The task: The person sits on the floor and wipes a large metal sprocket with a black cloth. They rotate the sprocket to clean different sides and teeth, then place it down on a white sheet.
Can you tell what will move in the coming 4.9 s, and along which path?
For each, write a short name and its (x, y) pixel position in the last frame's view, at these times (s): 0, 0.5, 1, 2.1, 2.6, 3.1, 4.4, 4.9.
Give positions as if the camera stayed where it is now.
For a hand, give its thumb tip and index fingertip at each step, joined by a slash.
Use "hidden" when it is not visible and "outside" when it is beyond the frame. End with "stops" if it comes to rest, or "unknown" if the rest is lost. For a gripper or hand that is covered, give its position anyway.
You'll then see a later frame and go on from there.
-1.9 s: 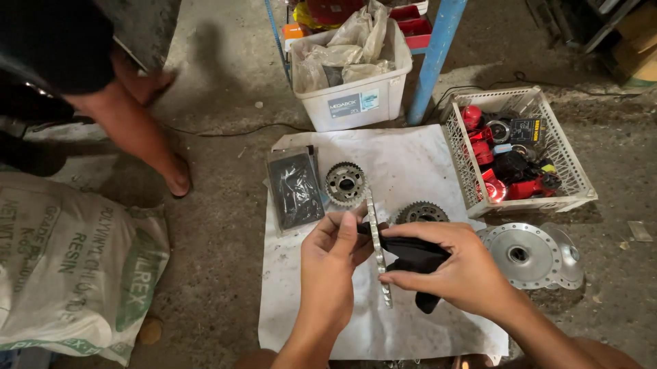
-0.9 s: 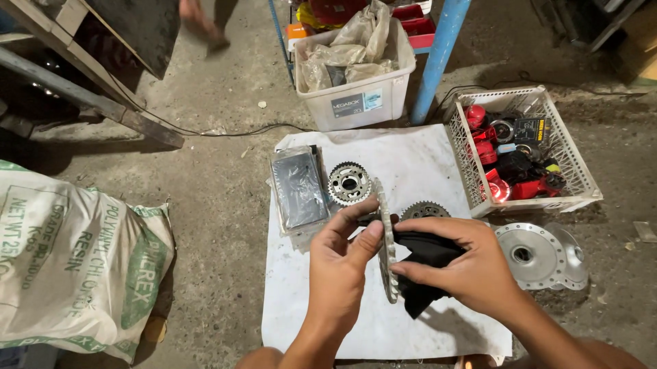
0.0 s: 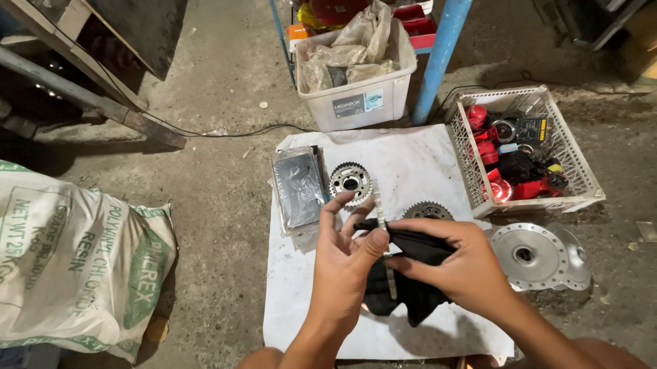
large silver metal sprocket: (384, 240) (358, 229) (409, 269) (403, 211) (378, 223) (374, 225) (431, 277) (370, 248)
black cloth: (413, 271) (440, 280) (443, 235) (452, 220) (423, 236) (416, 237) (453, 232) (388, 242)
left hand: (383, 236)/(353, 193) (367, 226)/(331, 186) (401, 263)/(402, 200) (372, 227)/(415, 210) (334, 220)/(362, 196) (324, 226)/(368, 191) (367, 256)/(423, 223) (325, 239)/(382, 207)
right hand: (398, 268)/(394, 232) (431, 229)/(420, 220) (447, 196)/(451, 148) (459, 220)/(460, 201) (430, 255)/(416, 225) (424, 257)/(428, 234) (468, 217)/(481, 200) (412, 258)/(423, 251)

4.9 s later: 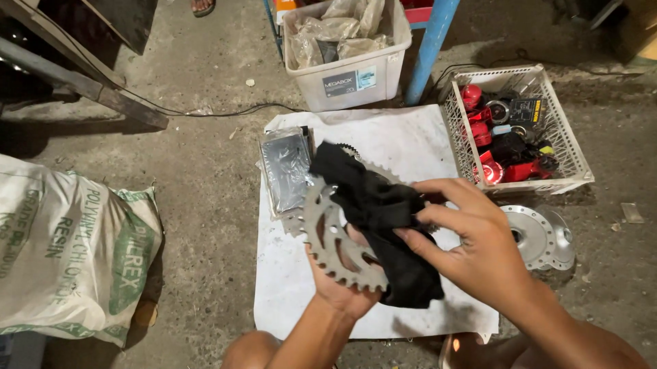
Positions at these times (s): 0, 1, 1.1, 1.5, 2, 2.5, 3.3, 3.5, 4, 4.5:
large silver metal sprocket: (362, 228) (350, 220) (351, 221) (396, 234) (393, 233) (376, 235) (391, 242) (403, 241) (404, 246) (402, 247)
black cloth: (382, 220) (383, 217) (395, 218) (439, 181) (420, 183) (380, 214) (392, 221) (416, 196) (419, 201) (413, 202)
left hand: (316, 218)/(375, 185) (315, 202)/(377, 174) (319, 200)/(381, 172) (358, 217)/(399, 202) (362, 222)/(402, 208) (347, 249)/(375, 240) (366, 202)/(414, 189) (366, 201)/(415, 189) (367, 203)/(421, 191) (359, 207)/(409, 193)
right hand: (406, 237)/(417, 230) (415, 274)/(410, 251) (418, 270)/(400, 246) (448, 197)/(456, 167) (411, 189)/(427, 154) (385, 251)/(380, 230) (383, 247)/(383, 219) (406, 203)/(401, 172) (407, 202)/(407, 180) (399, 204)/(401, 180)

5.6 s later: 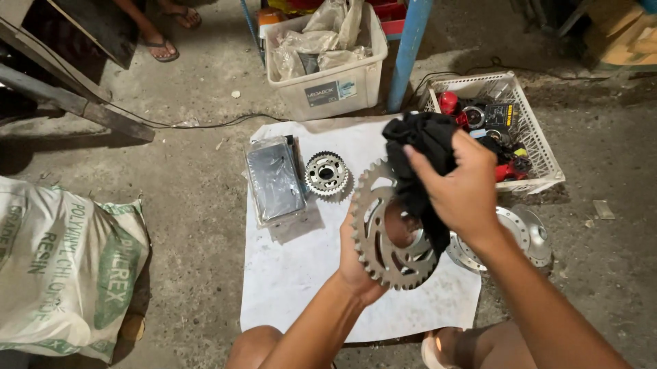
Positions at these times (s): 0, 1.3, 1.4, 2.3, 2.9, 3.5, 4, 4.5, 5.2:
large silver metal sprocket: (400, 223) (384, 203) (386, 203) (396, 212) (371, 207) (373, 200) (372, 201) (363, 201) (355, 198)
black cloth: (423, 164) (390, 157) (394, 161) (407, 174) (365, 186) (378, 186) (372, 190) (356, 194) (367, 213)
left hand: (359, 192)/(406, 186) (349, 162)/(395, 167) (351, 160)/(399, 163) (361, 166)/(404, 166) (345, 163)/(388, 162) (342, 162)/(386, 160) (344, 164)/(387, 162) (342, 160)/(385, 159) (332, 158)/(374, 156)
right hand: (408, 150)/(414, 138) (383, 156)/(388, 148) (385, 155)/(389, 150) (404, 170)/(414, 158) (362, 195)/(356, 186) (381, 178)/(392, 172) (401, 165)/(396, 132) (355, 206)/(354, 176) (375, 212)/(357, 185)

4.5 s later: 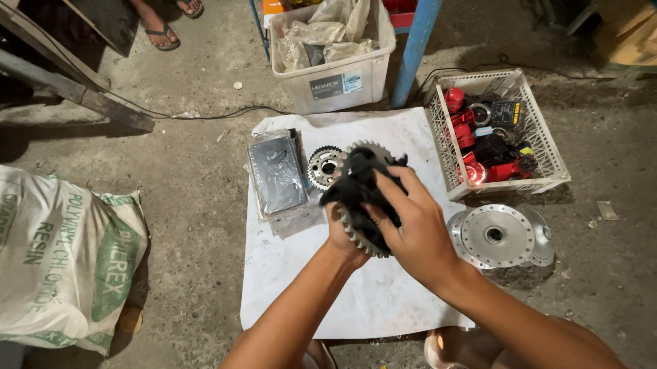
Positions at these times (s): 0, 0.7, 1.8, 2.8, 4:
large silver metal sprocket: (374, 200) (366, 196) (384, 212) (316, 178) (336, 181)
black cloth: (368, 193) (378, 213) (400, 186) (387, 181) (375, 227)
left hand: (353, 157)/(398, 156) (343, 154)/(387, 153) (339, 176)/(385, 163) (283, 150)/(316, 117) (307, 154)/(345, 117)
right hand: (366, 205)/(365, 173) (386, 212)/(368, 183) (396, 172)/(394, 145) (409, 193)/(388, 164) (371, 197)/(368, 215)

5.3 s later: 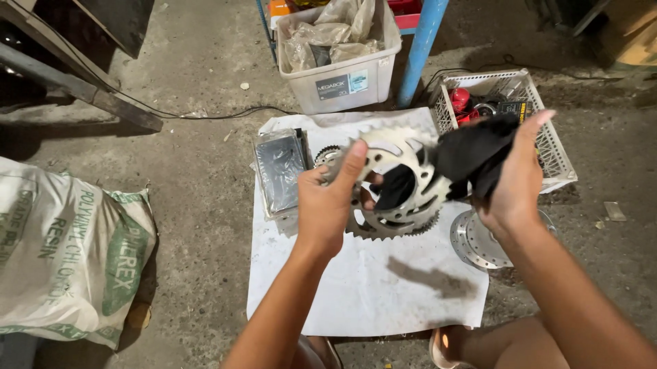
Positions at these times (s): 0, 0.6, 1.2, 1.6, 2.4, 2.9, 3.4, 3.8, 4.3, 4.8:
large silver metal sprocket: (388, 184) (386, 188) (385, 187) (373, 182) (367, 183) stops
black cloth: (470, 156) (430, 155) (425, 152) (426, 167) (420, 165) stops
left hand: (362, 151)/(374, 156) (350, 142)/(364, 161) (352, 139)/(362, 167) (346, 135)/(349, 169) (329, 140)/(336, 172) (329, 141)/(333, 176) (329, 141)/(337, 178) (336, 141)/(341, 177) (335, 139)/(340, 182) (336, 142)/(339, 184)
right hand: (555, 119)/(473, 126) (447, 140)/(439, 177) (439, 138)/(432, 176) (417, 179)/(409, 160) (401, 192)/(404, 160) (406, 179)/(408, 153) (399, 187)/(405, 159) (401, 190)/(405, 157) (407, 181)/(408, 156) (414, 179)/(415, 157)

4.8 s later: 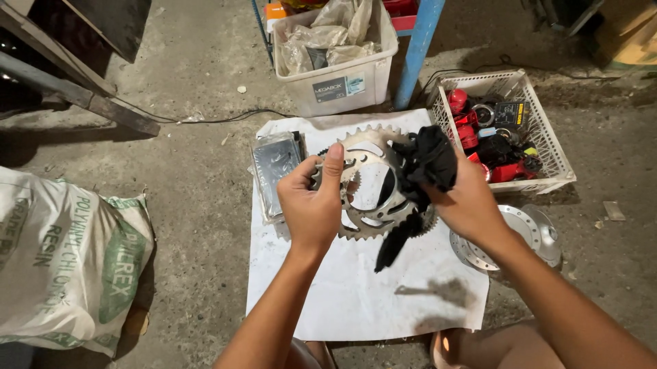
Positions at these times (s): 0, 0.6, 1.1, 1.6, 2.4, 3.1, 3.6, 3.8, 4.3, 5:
large silver metal sprocket: (370, 183) (379, 196) (378, 198) (379, 203) (376, 203) (376, 203) (375, 203) (368, 192) stops
black cloth: (423, 169) (422, 171) (420, 182) (418, 186) (410, 180) (414, 186) (409, 184) (483, 130) (449, 179) (454, 173)
left hand: (338, 143)/(341, 185) (362, 157)/(355, 196) (370, 166)/(355, 201) (366, 161)/(357, 200) (354, 155)/(350, 195) (358, 158)/(352, 197) (359, 159)/(353, 197) (337, 151)/(343, 187) (330, 149)/(331, 191) (340, 150)/(340, 193)
right hand: (416, 179)/(416, 157) (410, 186)/(421, 155) (418, 191)/(426, 181) (416, 201)/(410, 160) (420, 184)/(415, 174) (406, 193)/(413, 178) (435, 198)/(408, 183) (497, 139)/(515, 139) (440, 155)/(452, 174) (410, 193)/(436, 153)

